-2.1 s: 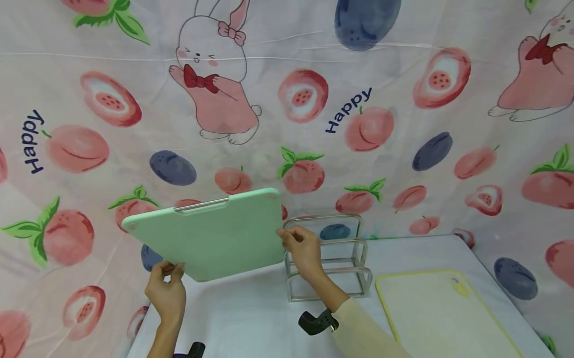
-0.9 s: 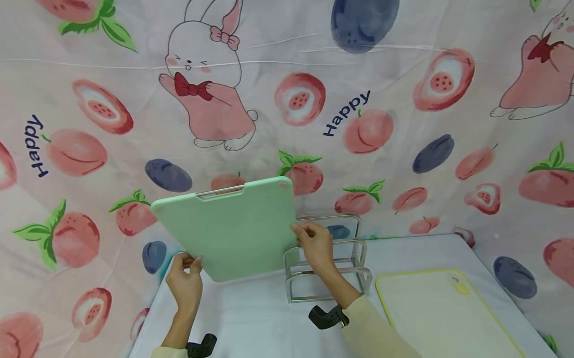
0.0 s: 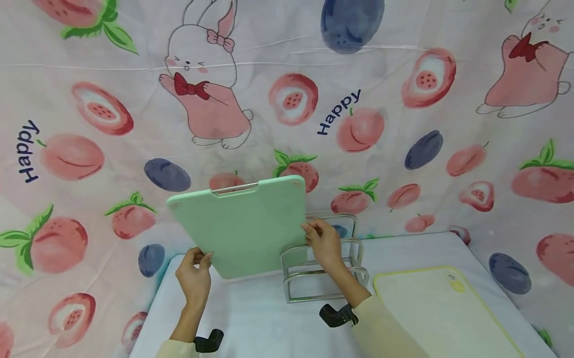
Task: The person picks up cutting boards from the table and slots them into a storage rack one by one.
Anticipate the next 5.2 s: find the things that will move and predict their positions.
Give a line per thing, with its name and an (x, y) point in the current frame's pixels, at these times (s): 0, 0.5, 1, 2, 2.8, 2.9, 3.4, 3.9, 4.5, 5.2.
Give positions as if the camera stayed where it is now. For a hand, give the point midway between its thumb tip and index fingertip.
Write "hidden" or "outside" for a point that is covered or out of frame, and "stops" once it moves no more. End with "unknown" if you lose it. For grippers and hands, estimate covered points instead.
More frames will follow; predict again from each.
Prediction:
green cutting board: (248, 227) (254, 224) (261, 222) (276, 219) (290, 217) (291, 217) (299, 216) (307, 215) (317, 215) (320, 215)
left hand: (211, 250) (218, 247) (224, 245) (239, 243) (251, 242) (252, 242) (259, 239) (266, 239) (274, 238) (277, 237)
right hand: (304, 227) (311, 225) (316, 222) (332, 220) (345, 220) (346, 220) (354, 218) (361, 218) (369, 218) (373, 219)

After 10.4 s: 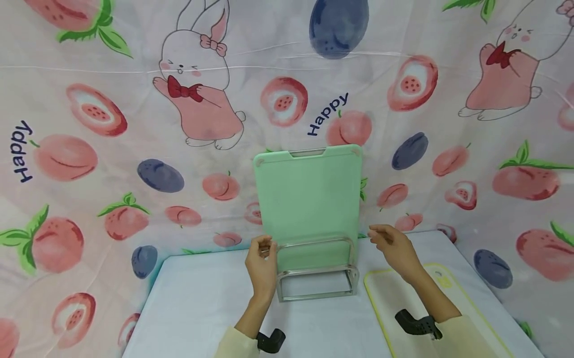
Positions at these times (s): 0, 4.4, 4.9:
yellow-rimmed white cutting board: (432, 316) (441, 310) (447, 304)
left hand: (276, 240) (399, 313) (398, 303)

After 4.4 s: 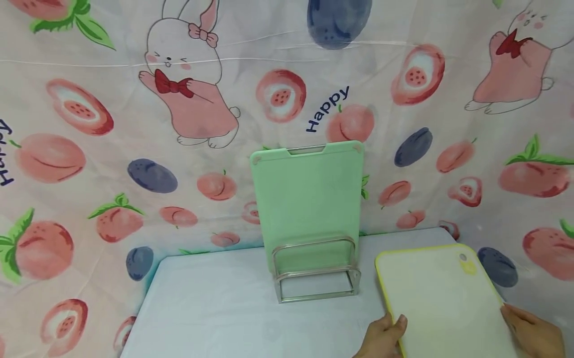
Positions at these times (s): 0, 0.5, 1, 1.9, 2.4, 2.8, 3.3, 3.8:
yellow-rimmed white cutting board: (446, 313) (452, 307) (453, 300) (456, 293) (455, 287) (454, 279) (450, 272) (451, 266)
left hand: (402, 316) (401, 306) (401, 300) (395, 289) (391, 280) (388, 275) (385, 269) (382, 265)

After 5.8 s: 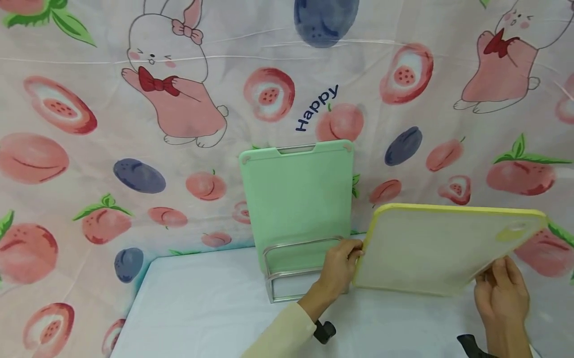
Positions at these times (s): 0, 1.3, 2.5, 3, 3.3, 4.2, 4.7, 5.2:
yellow-rimmed white cutting board: (434, 249) (402, 234) (372, 230) (357, 230) (353, 230) (329, 232) (315, 234) (309, 236)
left hand: (366, 249) (334, 239) (311, 236) (298, 236) (294, 237) (271, 241) (260, 243) (253, 245)
right hand: (499, 255) (465, 240) (434, 234) (420, 233) (415, 232) (390, 230) (378, 231) (371, 230)

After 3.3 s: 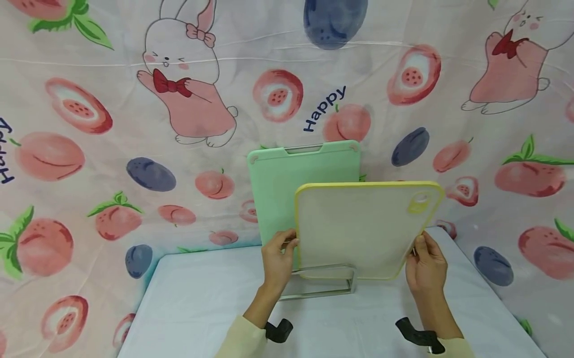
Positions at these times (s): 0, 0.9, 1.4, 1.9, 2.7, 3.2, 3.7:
yellow-rimmed white cutting board: (360, 230) (335, 231) (322, 233) (315, 235) (312, 233) (311, 229) hidden
left hand: (301, 235) (278, 239) (268, 242) (261, 243) (258, 242) (258, 236) unknown
right hand: (421, 232) (396, 230) (385, 231) (377, 230) (371, 225) (368, 219) unknown

